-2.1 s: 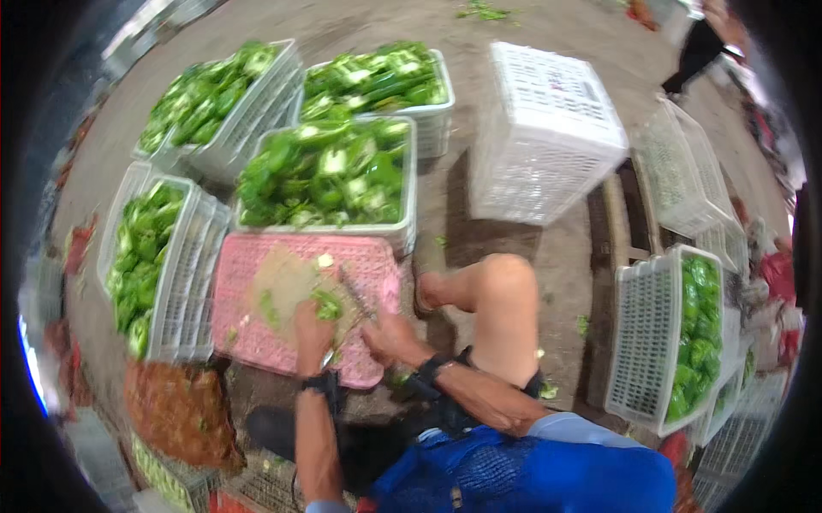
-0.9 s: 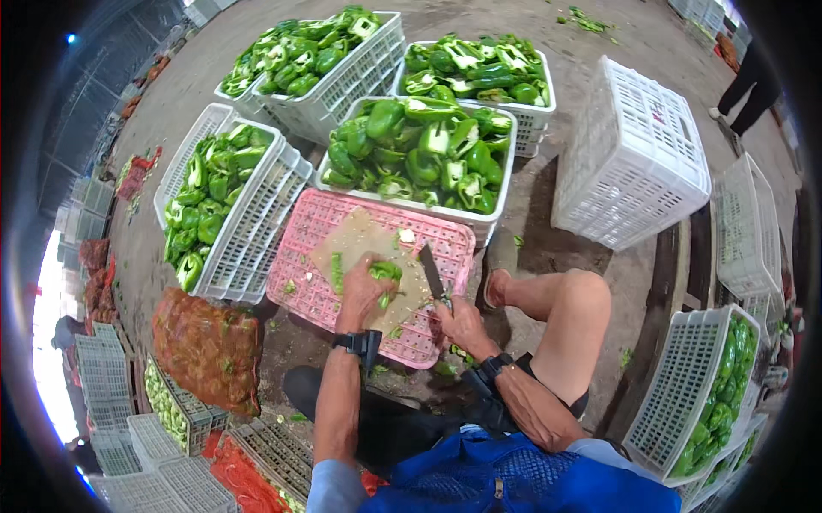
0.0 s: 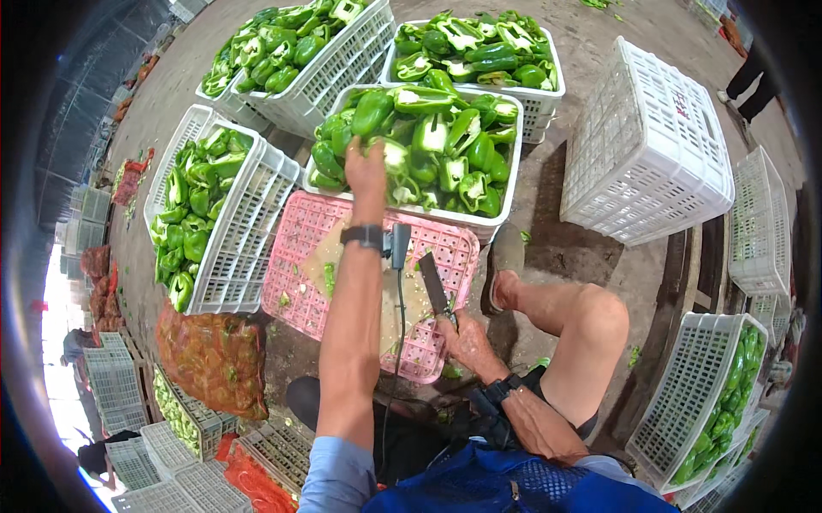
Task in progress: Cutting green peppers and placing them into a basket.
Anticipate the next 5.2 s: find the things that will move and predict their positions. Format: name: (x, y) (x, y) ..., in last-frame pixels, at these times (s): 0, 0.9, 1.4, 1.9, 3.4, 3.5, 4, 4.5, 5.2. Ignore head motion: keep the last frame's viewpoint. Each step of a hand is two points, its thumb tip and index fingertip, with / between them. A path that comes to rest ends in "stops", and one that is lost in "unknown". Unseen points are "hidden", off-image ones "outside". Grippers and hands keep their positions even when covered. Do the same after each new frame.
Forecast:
cleaver with wooden handle: (433, 283) (450, 280) (444, 287) (431, 289) (404, 317) (396, 314) (382, 319) (391, 287) (435, 269)
green pepper, later halved: hidden (366, 360) (377, 359) (218, 356) (393, 317) (386, 315) (372, 323) (372, 311) (415, 288)
left hand: (383, 147)/(356, 141) (355, 370)/(346, 361) (383, 364)/(366, 347) (229, 365)/(222, 345) (384, 316)/(370, 307) (377, 316)/(364, 305) (371, 315)/(350, 307) (365, 312)/(361, 294) (409, 282)/(402, 269)
right hand: (442, 320)/(451, 323) (470, 304)/(481, 311) (462, 316)/(470, 319) (445, 324)/(456, 314) (428, 359)/(440, 352) (409, 353)/(419, 343) (401, 348)/(415, 342) (415, 325)/(421, 317) (448, 308)/(452, 305)

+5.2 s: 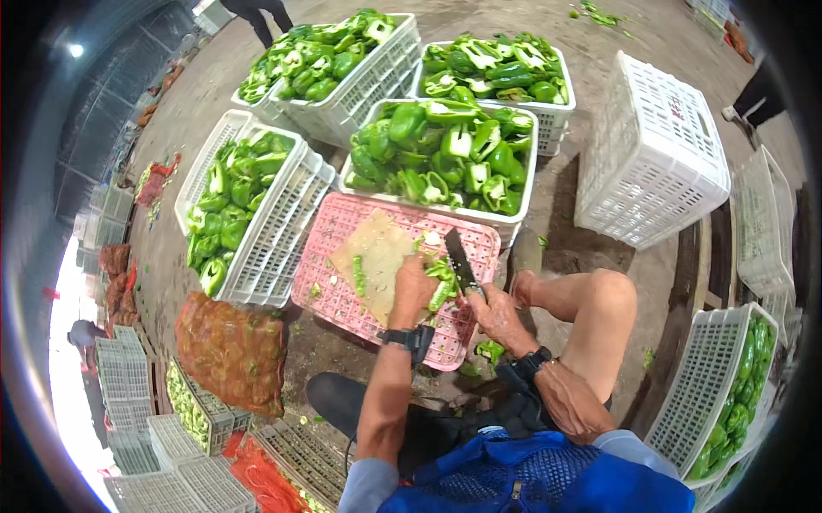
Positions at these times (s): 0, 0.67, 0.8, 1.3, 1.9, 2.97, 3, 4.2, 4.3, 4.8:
cleaver with wooden handle: (460, 262) (484, 252) (484, 258) (482, 253) (482, 254) (436, 276) stops
green pepper, later halved: (441, 282) (415, 202) (422, 171) (409, 166) (409, 166) (409, 166) (409, 166) hidden hidden hidden
green pepper half: (442, 272) (442, 272) (442, 272) (442, 272) (443, 239) (427, 223) stops
green pepper half: hidden hidden hidden (410, 216) (399, 229) stops
red mesh sack: hidden hidden hidden hidden hidden (405, 495) (406, 494) (353, 490) stops
left hand: (435, 275)/(429, 263) (415, 199)/(406, 187) (421, 163)/(412, 149) (416, 211)/(410, 194) (434, 243)/(428, 224) (431, 451)/(430, 451) (432, 450)/(433, 451) (365, 374)/(363, 368) (355, 388)/(353, 382) (352, 504)/(359, 507)
right hand: (472, 295)/(475, 295) (489, 282)/(492, 289) (491, 286)/(491, 288) (488, 283)/(491, 293) (487, 284)/(488, 296) (459, 270)/(463, 267) (455, 266)/(459, 263) (396, 349)/(396, 350) (350, 356)/(352, 355) (216, 326)/(225, 326)

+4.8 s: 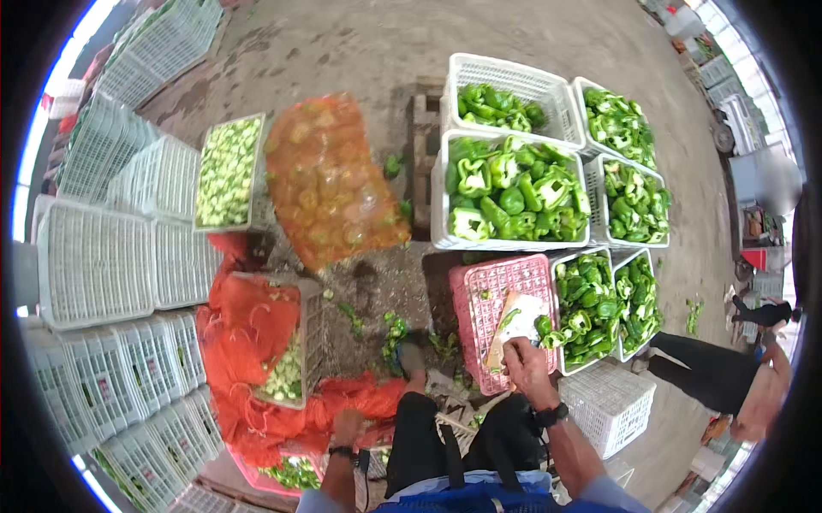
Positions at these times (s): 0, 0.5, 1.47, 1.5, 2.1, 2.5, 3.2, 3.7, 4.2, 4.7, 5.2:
white basket partly filled with peppers: (510, 105) (510, 105) (510, 105) (510, 105) (506, 113) (466, 95) (395, 100) (390, 114) (371, 108) (324, 187) (326, 217)
left hand: (359, 415)/(360, 418) (321, 406)/(324, 411) (399, 152)/(396, 154) (401, 148)/(397, 151) (451, 122)/(442, 125) (396, 101)/(396, 100) (323, 144)/(324, 142) (331, 172)/(327, 165) (295, 157)/(292, 157) (246, 265)/(245, 262) (259, 277)/(257, 275)
right hand: (509, 348)/(508, 348) (543, 279)/(544, 288) (499, 334)/(496, 342) (498, 338)/(496, 345) (474, 396)/(466, 405) (466, 394)/(456, 406) (499, 269)/(497, 280) (481, 113)/(492, 117) (471, 87)/(481, 94) (416, 186)/(424, 186) (418, 213)/(431, 215)

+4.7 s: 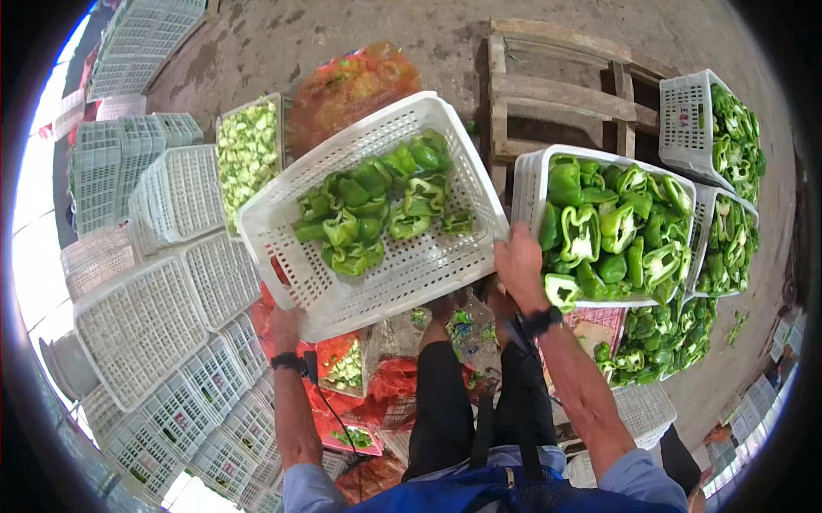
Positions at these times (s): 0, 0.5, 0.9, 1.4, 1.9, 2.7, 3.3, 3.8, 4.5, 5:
white basket partly filled with peppers: (375, 215) (381, 231) (381, 240) (384, 236) (384, 236) (383, 233) (362, 262) (317, 339) (315, 359) (312, 362)
left hand: (295, 306)/(293, 298) (312, 298)/(309, 290) (315, 298)/(312, 289) (331, 339)/(319, 330) (323, 339)/(314, 335) (293, 316)/(298, 307) (301, 335)/(294, 322) (313, 424)/(306, 419) (337, 421)/(329, 419) (324, 437)/(321, 435)
right hand: (499, 237)/(510, 233) (497, 250)/(512, 249) (505, 275)/(525, 269) (476, 363)/(479, 361) (483, 359)/(485, 357) (478, 284)/(473, 285) (463, 310)/(464, 302) (386, 367)/(390, 361) (336, 356)/(346, 347) (391, 371)/(403, 367)

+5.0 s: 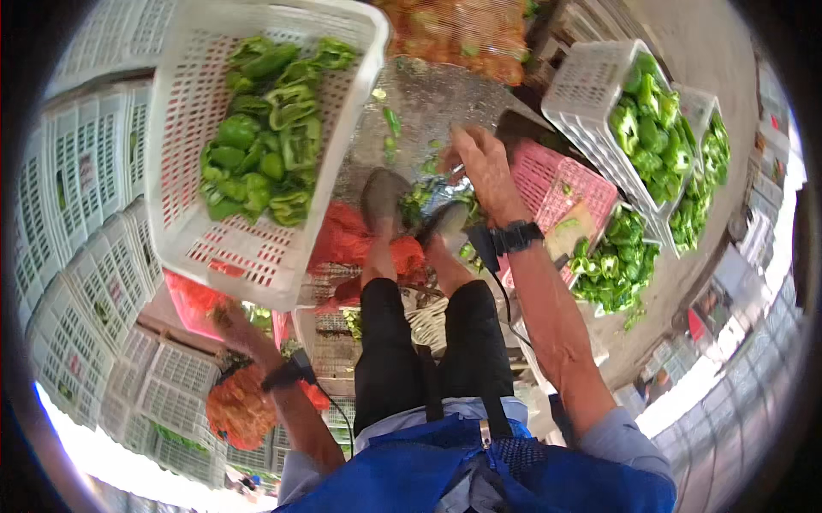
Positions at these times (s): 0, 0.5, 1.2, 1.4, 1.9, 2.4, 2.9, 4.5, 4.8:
green pepper half: hidden (581, 245) (581, 245) (581, 245) (580, 244) (593, 237) (595, 253) (575, 306) (568, 310)
dirty beige basket with scraps: (331, 336) (331, 336) (331, 336) (331, 336) (331, 336) (331, 336) (331, 336) (379, 311) (430, 267)
red mesh sack: (353, 244) (353, 244) (353, 244) (353, 244) (353, 244) (353, 244) (353, 244) (399, 224) (466, 181)
left hand: (228, 299)/(220, 299) (389, 226)/(390, 205) (494, 281)/(492, 269) (490, 249)/(483, 241) (501, 201)/(498, 196) (537, 232)/(541, 220) (421, 303)/(418, 294) (400, 251)/(401, 248) (481, 202)/(477, 192)
right hand: (458, 134)/(451, 148) (512, 319)/(507, 323) (545, 321)/(541, 321) (555, 314)/(556, 312) (583, 240)/(594, 237) (590, 232)/(599, 231) (588, 252)/(609, 247) (593, 306)/(585, 295) (586, 310)/(577, 299)

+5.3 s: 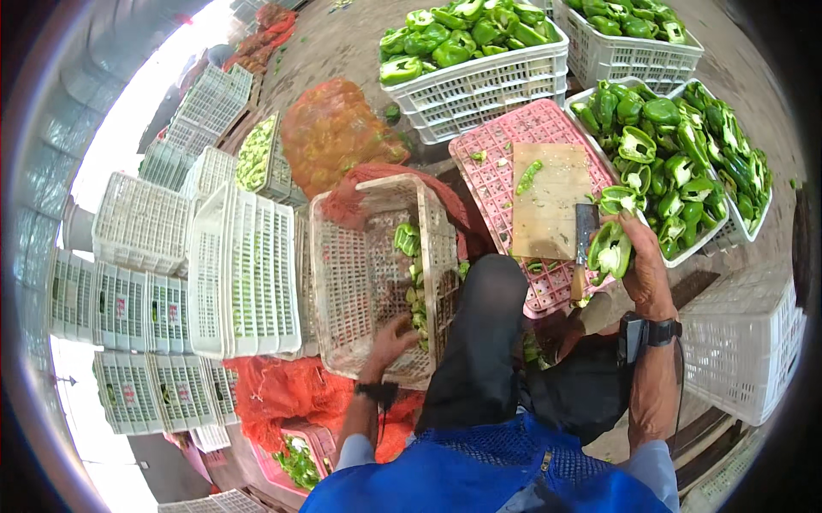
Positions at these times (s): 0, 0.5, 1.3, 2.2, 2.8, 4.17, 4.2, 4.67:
green pepper half: (609, 250) (595, 247) (581, 251) (576, 247) (532, 259) (458, 277) (459, 278) (450, 281)
dirty beige basket with scraps: (383, 276) (376, 286) (376, 288) (411, 239) (407, 236) (389, 246) stops
red mesh sack: (405, 186) (412, 196) (419, 193) (362, 174) stops
left hand: (420, 334)/(408, 315) (393, 373)/(384, 358) (422, 376)/(418, 365) (391, 231)/(391, 211) (460, 310)/(460, 305) (451, 263)/(464, 262) (452, 263)/(463, 263) (439, 265)/(456, 255)
right hand: (628, 216)/(608, 221) (606, 242)/(592, 214) (595, 213)/(577, 226) (574, 220)/(569, 226) (546, 234)/(526, 234) (463, 274)/(476, 263) (463, 274)/(476, 263) (472, 264)/(464, 253)

